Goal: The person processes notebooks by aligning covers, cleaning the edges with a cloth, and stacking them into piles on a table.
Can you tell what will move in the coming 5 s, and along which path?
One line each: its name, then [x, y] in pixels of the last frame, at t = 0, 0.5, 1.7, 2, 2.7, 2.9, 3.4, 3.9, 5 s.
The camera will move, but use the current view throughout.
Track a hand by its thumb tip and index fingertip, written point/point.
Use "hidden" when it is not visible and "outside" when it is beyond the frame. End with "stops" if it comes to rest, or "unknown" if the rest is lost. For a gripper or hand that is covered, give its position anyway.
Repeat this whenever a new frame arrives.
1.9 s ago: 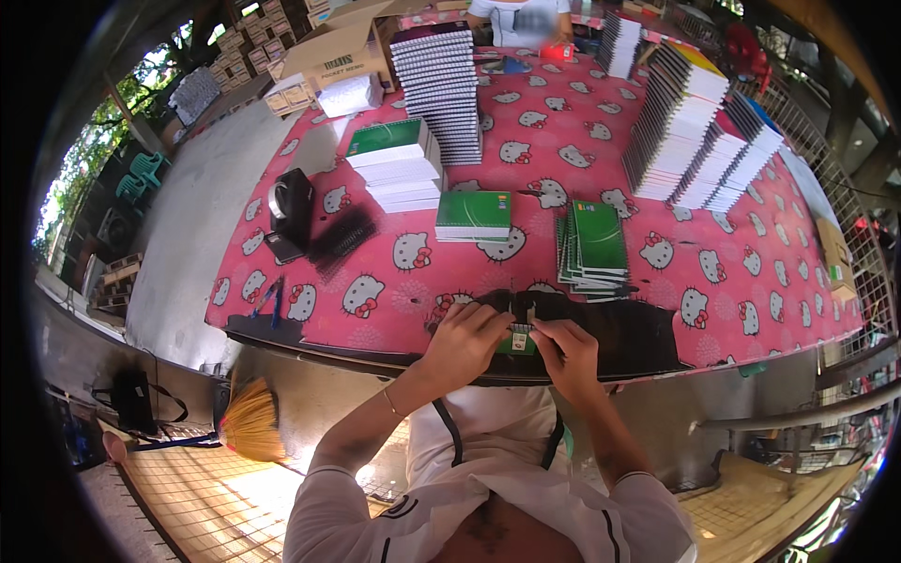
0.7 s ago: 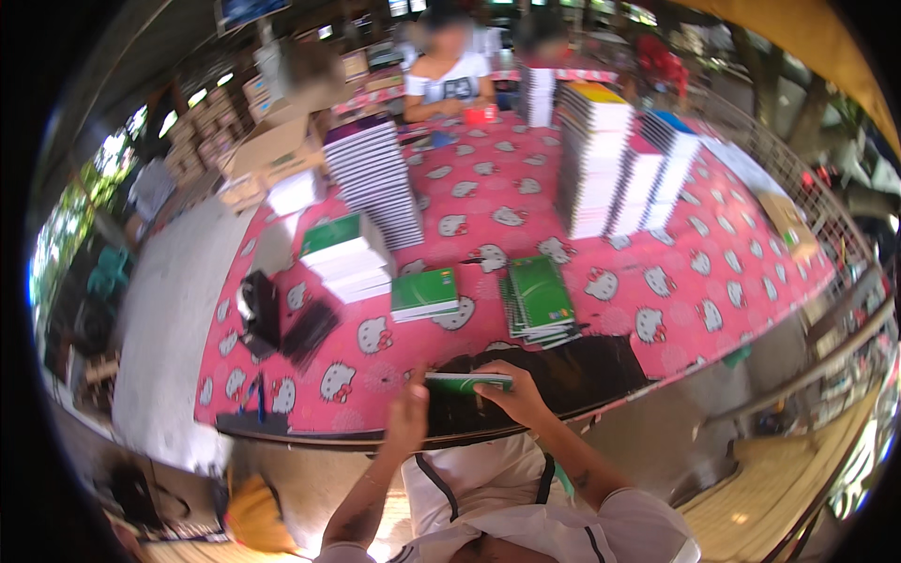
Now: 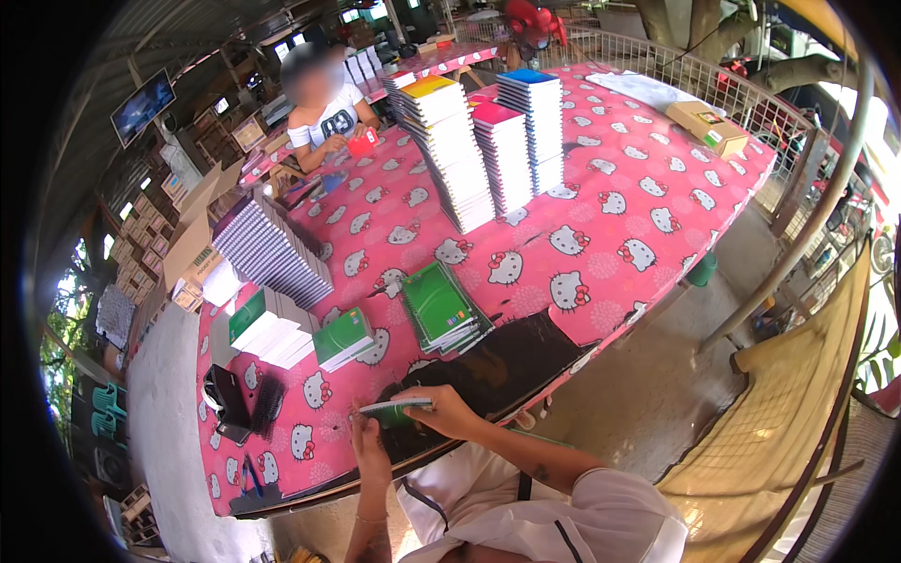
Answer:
green pocket notebook: [394, 411] [401, 409] [381, 412] [381, 422] [369, 432] [373, 430] [377, 426] [369, 424] [382, 415]
black spiral binding coil: [353, 414] [357, 411] [366, 408] [373, 414] hidden hidden hidden hidden hidden
left hand: [350, 417]/[345, 399] [362, 415]/[359, 404] [370, 410]/[363, 401] [380, 418]/[374, 404] [387, 407]/[384, 402] [394, 411]/[385, 400] [402, 413]/[388, 399] [422, 434]/[382, 400] [395, 419]/[382, 394]
right hand: [408, 411]/[395, 398] [416, 408]/[405, 396] [425, 405]/[417, 394] [429, 410]/[422, 401] [425, 402]/[422, 384] [433, 402]/[429, 382] [436, 400]/[432, 379] [416, 397]/[413, 381] [414, 406]/[408, 393]

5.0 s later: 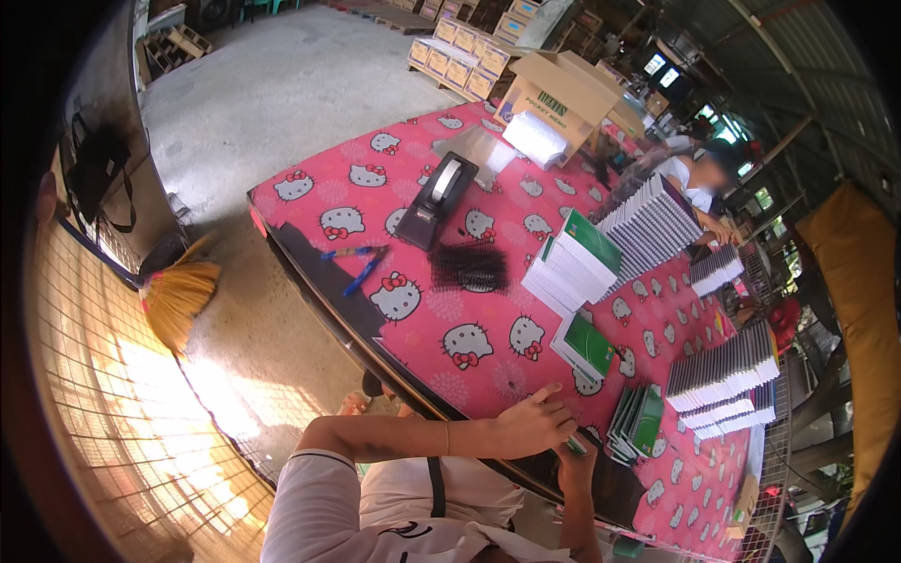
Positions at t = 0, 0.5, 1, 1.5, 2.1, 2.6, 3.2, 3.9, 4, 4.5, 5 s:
green pocket notebook: [570, 441] [536, 417] [554, 420] [538, 416] [545, 422] [553, 437] [650, 421] [657, 425] stops
green pocket notebook: [587, 343] [587, 343] [587, 343] [587, 343] [587, 343] [587, 343] [590, 341] [570, 432] stops
black spiral binding coil: hidden hidden [521, 388] [534, 397] [550, 417] [562, 433] hidden hidden hidden hidden hidden
black spiral binding coil: hidden hidden hidden hidden hidden hidden hidden [464, 260] [473, 262] [533, 370] [548, 403]
left hand: [556, 444]/[568, 418] [539, 483]/[565, 443] [554, 438]/[576, 404] [547, 449]/[567, 415] [555, 425]/[564, 416] [553, 436]/[562, 426] [572, 356]/[584, 349] [466, 272]/[469, 263] [474, 277]/[477, 267] [540, 387]/[546, 372] [540, 406]/[552, 396]
right hand: [554, 441]/[557, 427] [550, 431]/[550, 420] [541, 424]/[541, 418] [534, 423]/[533, 412] [540, 428]/[543, 417] [564, 439]/[574, 440] [654, 429]/[675, 416] [573, 441]/[582, 426] [573, 440]/[577, 425] [568, 443]/[570, 429] [568, 441]/[569, 426]

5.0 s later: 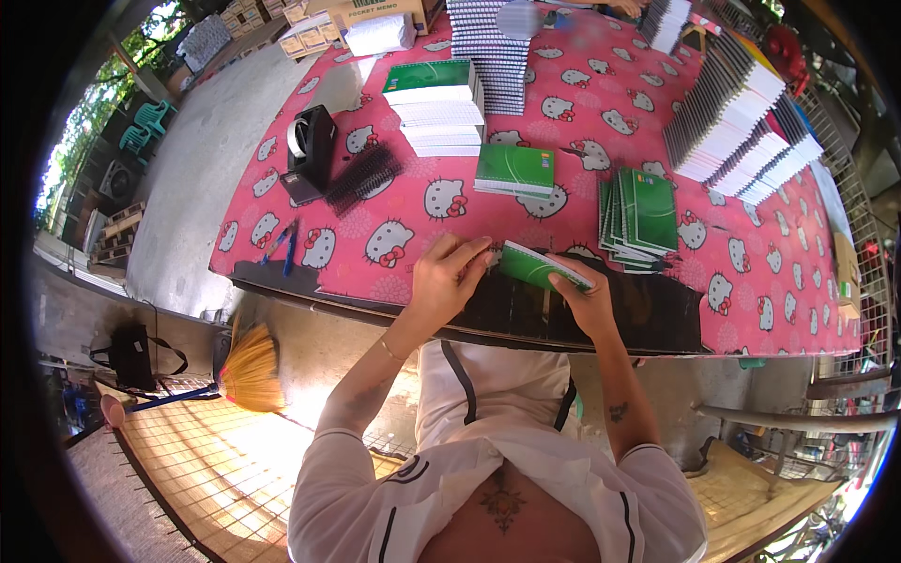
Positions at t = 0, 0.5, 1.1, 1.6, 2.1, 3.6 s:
green pocket notebook: [542, 270] [538, 278] [532, 280] [530, 282] [534, 278] [514, 277]
black spiral binding coil: [489, 251] [498, 256] [501, 257] [503, 260] [511, 249] [493, 261]
left hand: [484, 258]/[486, 241] [506, 270]/[513, 240] [507, 270]/[506, 256] [511, 278]/[508, 263] [520, 307]/[506, 253] [544, 329]/[543, 271]
right hand: [552, 278]/[547, 261] [550, 285]/[545, 268] [544, 287]/[537, 267] [540, 289]/[534, 268] [536, 277]/[533, 256] [528, 294]/[523, 275]

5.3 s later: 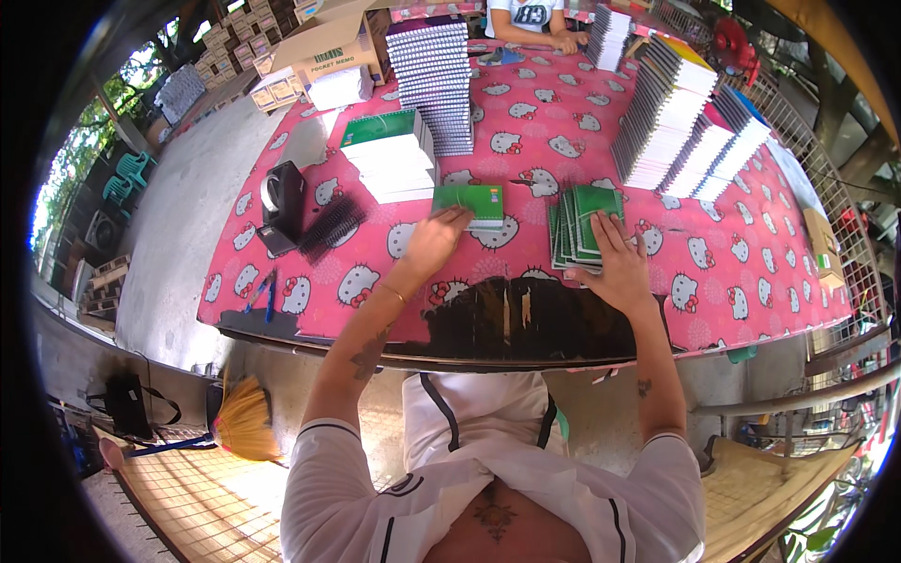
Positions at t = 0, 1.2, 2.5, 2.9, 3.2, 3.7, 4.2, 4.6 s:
green pocket notebook: [469, 201] [511, 294] [492, 307] [493, 308] [498, 309] [493, 312] [492, 312] [502, 311]
black spiral binding coil: hidden [346, 217] [440, 294] [445, 294] [459, 289] [465, 293] [459, 288] [470, 281]
left hand: [465, 228]/[470, 213] [374, 234]/[371, 223] [439, 306]/[439, 292] [450, 304]/[448, 286] [475, 308]/[466, 263] [473, 302]/[471, 290] [472, 299]/[459, 264] [488, 336]/[464, 276]
right hand: [588, 254]/[597, 215] [520, 298]/[537, 273] [504, 313]/[501, 299] [505, 315]/[502, 301] [508, 311]/[504, 297] [503, 315]/[501, 301] [500, 313]/[499, 297] [503, 309]/[500, 291]

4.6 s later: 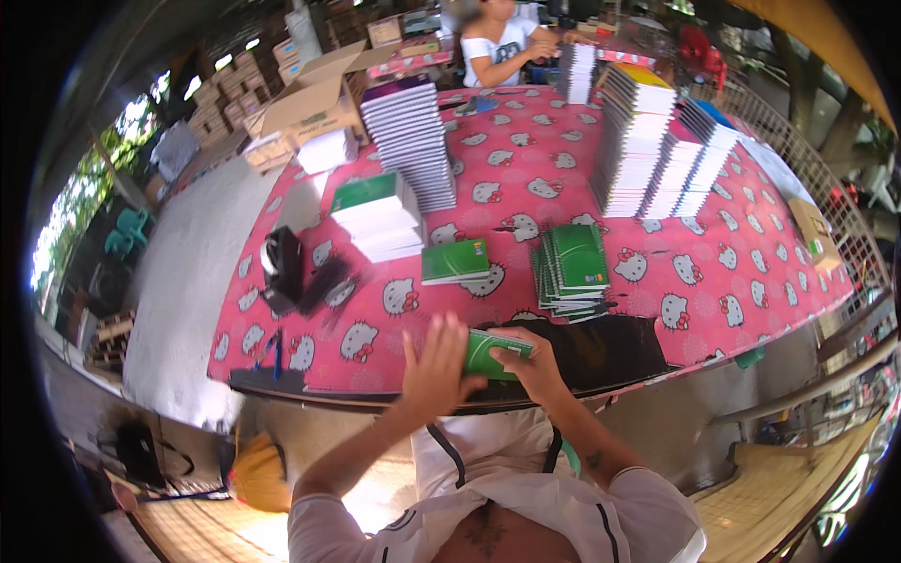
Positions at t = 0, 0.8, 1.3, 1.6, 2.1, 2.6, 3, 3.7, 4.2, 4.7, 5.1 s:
green pocket notebook: [493, 355] [486, 365] [475, 359] [478, 357] [465, 353] [472, 353] [474, 350] [492, 366] [508, 348] [595, 227] [565, 249]
black spiral binding coil: [459, 329] [460, 354] [445, 347] [449, 346] [439, 339] [448, 338] [451, 337] [501, 350] hidden hidden hidden
left hand: [482, 379]/[453, 325] [465, 358]/[458, 353] [483, 394]/[456, 351] [495, 398]/[463, 348] [503, 397]/[480, 352] [514, 396]/[491, 346] [517, 371]/[490, 317] [501, 363]/[498, 349] [497, 351]/[505, 334] [472, 263]/[470, 246] [461, 285]/[460, 269]
right hand: [492, 352]/[488, 336] [492, 376]/[482, 356] [488, 367]/[482, 349] [490, 365]/[483, 346] [487, 364]/[477, 342] [491, 363]/[484, 347] [492, 362]/[486, 348] [520, 354]/[515, 349] [514, 354]/[513, 336] [607, 247]/[615, 223] [515, 302]/[520, 260]

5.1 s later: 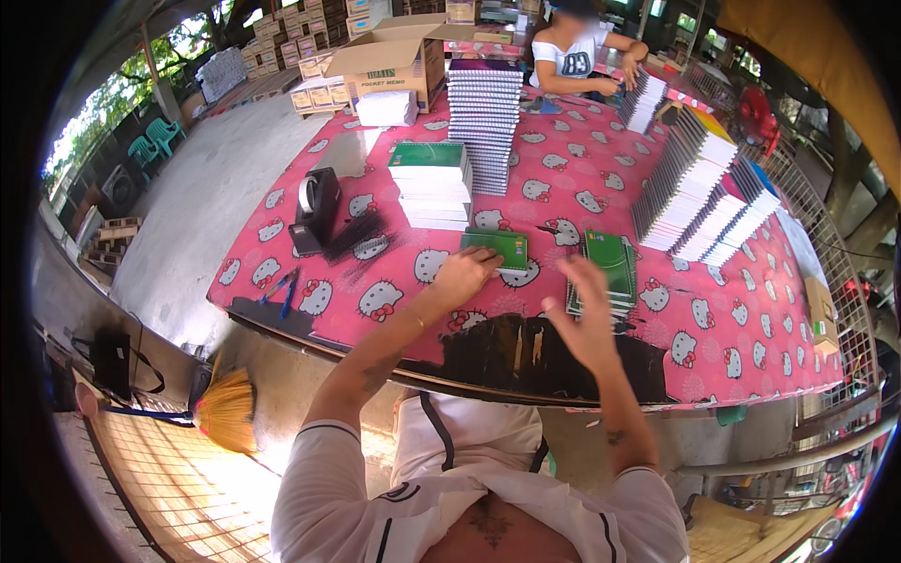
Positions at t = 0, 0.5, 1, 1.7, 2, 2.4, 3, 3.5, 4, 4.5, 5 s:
green pocket notebook: [496, 251] [522, 332] [518, 328] [514, 330] [515, 330] [513, 331] [512, 339] [507, 335] [514, 345] [489, 338] [485, 335]
black spiral binding coil: hidden hidden [383, 235] [469, 309] [472, 308] [477, 307] [497, 315] [490, 308] [500, 332] [474, 321] [473, 316]
left hand: [499, 271]/[501, 255] [494, 295]/[494, 284] [404, 256]/[397, 250] [464, 316]/[463, 306] [466, 309]/[461, 309] [478, 315]/[476, 299] [493, 324]/[496, 302] [514, 361]/[495, 302] [500, 348]/[503, 317] [513, 384]/[501, 328] [523, 378]/[514, 323]
right hand: [555, 299]/[570, 261] [537, 335]/[548, 316] [527, 335]/[527, 321] [523, 336]/[523, 320] [525, 335]/[523, 321] [524, 337]/[521, 324] [525, 339]/[520, 322] [516, 341]/[513, 323] [505, 351]/[501, 334] stops

